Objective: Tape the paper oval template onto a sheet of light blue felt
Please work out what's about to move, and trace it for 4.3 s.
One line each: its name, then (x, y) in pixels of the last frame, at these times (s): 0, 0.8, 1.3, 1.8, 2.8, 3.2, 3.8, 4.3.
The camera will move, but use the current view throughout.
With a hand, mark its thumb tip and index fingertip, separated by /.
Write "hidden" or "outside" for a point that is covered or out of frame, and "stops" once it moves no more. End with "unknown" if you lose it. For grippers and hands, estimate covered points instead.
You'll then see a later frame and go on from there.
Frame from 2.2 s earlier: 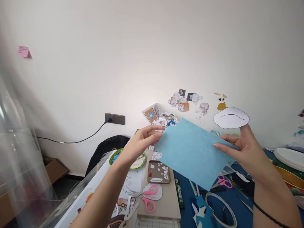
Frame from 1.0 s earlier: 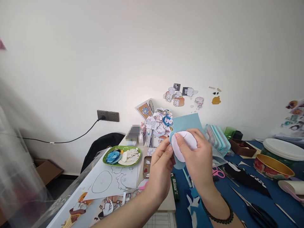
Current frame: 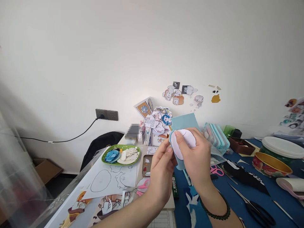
light blue felt sheet: (185, 127) (190, 126) (192, 126) (192, 126) (191, 126) (191, 126) (193, 126) (197, 126)

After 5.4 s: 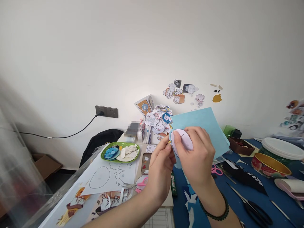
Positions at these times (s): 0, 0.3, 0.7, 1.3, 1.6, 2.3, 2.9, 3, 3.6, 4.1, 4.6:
light blue felt sheet: (199, 125) (200, 125) (199, 124) (195, 123) (193, 122) (193, 132) (181, 113) (177, 110) (179, 111) (165, 126) (157, 107)
white paper oval template: (181, 142) (181, 141) (181, 141) (178, 141) (177, 141) (166, 136) (165, 133) (163, 130) (175, 136) (173, 157) (180, 138)
left hand: (172, 143)/(176, 136) (171, 142)/(177, 136) (171, 143)/(177, 137) (172, 136)/(173, 141) (170, 134)/(174, 137) (162, 126)/(161, 131) (163, 126)/(158, 128) (161, 124)/(155, 127) (173, 136)/(167, 123) (162, 132)/(163, 132) (162, 124)/(163, 120)
right hand: (177, 132)/(180, 138) (176, 133)/(180, 140) (177, 134)/(180, 139) (175, 137)/(174, 135) (181, 135)/(178, 129) (216, 128)/(216, 125) (229, 118)/(230, 110) (227, 119)/(229, 113) (179, 134)/(182, 136) (178, 151)/(178, 159) (193, 136)/(184, 145)

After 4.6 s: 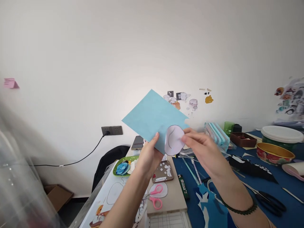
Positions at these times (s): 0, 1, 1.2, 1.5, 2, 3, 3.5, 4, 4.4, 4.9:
light blue felt sheet: (155, 119) (165, 126) (167, 130) (168, 135) (172, 118) (179, 130) (176, 115) (182, 123) (174, 117) (177, 121)
white paper oval template: (175, 140) (207, 126) (201, 139) (180, 152) (181, 144) (180, 147) (176, 127) (185, 124) (181, 125) (176, 135)
left hand: (161, 132)/(162, 129) (159, 133)/(159, 132) (158, 133)/(157, 134) (157, 132)/(153, 130) (164, 136)/(166, 131) (166, 141)/(170, 132) (170, 143)/(169, 128) (162, 137)/(161, 127) (164, 138)/(165, 125) (167, 140)/(169, 127)
right hand: (183, 136)/(180, 145) (206, 124)/(203, 127) (200, 130)/(201, 138) (178, 142)/(182, 151) (182, 137)/(183, 144) (178, 145)/(181, 143) (187, 128)/(175, 126) (198, 124)/(187, 123) (199, 127)/(190, 122) (176, 138)/(176, 137)

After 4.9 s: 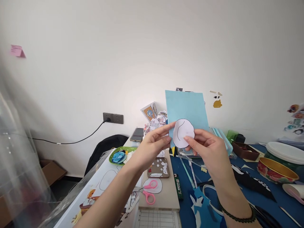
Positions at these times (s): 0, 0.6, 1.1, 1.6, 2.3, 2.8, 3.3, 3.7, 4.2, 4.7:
light blue felt sheet: (188, 118) (189, 118) (188, 119) (185, 126) (185, 124) (185, 122) stops
white paper oval template: (184, 133) (182, 134) (182, 134) (188, 143) (185, 146) (185, 145) (187, 145) (187, 145) (192, 145) (191, 146)
left hand: (174, 137)/(178, 123) (178, 139)/(181, 124) (176, 139)/(180, 124) (171, 141)/(174, 123) (174, 142)/(176, 123) (175, 144)/(176, 122) (174, 141)/(175, 120) (180, 146)/(176, 119) (182, 148)/(177, 119) (182, 149)/(179, 120)
right hand: (183, 136)/(183, 135) (182, 138)/(183, 134) (183, 138)/(184, 134) (185, 140)/(189, 143) (182, 146)/(184, 143) (182, 146)/(184, 142) (183, 145)/(186, 143) (183, 144)/(187, 143) (187, 144)/(191, 144) (187, 145)/(192, 144)

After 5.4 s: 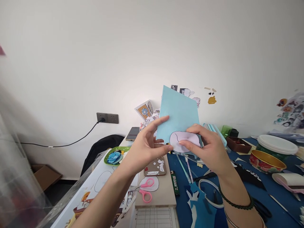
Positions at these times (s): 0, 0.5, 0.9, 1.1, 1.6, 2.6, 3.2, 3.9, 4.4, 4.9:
light blue felt sheet: (178, 118) (170, 115) (172, 118) (173, 116) (172, 115) (176, 117) (176, 116) (173, 117) (174, 114) (175, 114)
left hand: (175, 146)/(170, 118) (165, 132)/(156, 111) (169, 135)/(166, 121) (174, 142)/(168, 121) (171, 141)/(172, 128) (174, 149)/(172, 128) stops

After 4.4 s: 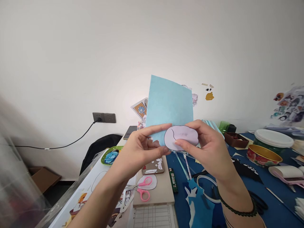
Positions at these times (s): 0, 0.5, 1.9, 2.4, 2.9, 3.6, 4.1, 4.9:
left hand: (170, 150)/(168, 126) (170, 149)/(168, 126) (170, 149)/(167, 126) (170, 149)/(168, 126) (171, 148)/(171, 128) (173, 150)/(172, 126) stops
right hand: (177, 141)/(181, 137) (177, 141)/(181, 136) (177, 139)/(179, 136) (176, 140)/(179, 137) (175, 141)/(178, 137) (182, 138)/(186, 133) (176, 139)/(178, 136) (176, 139)/(177, 136)

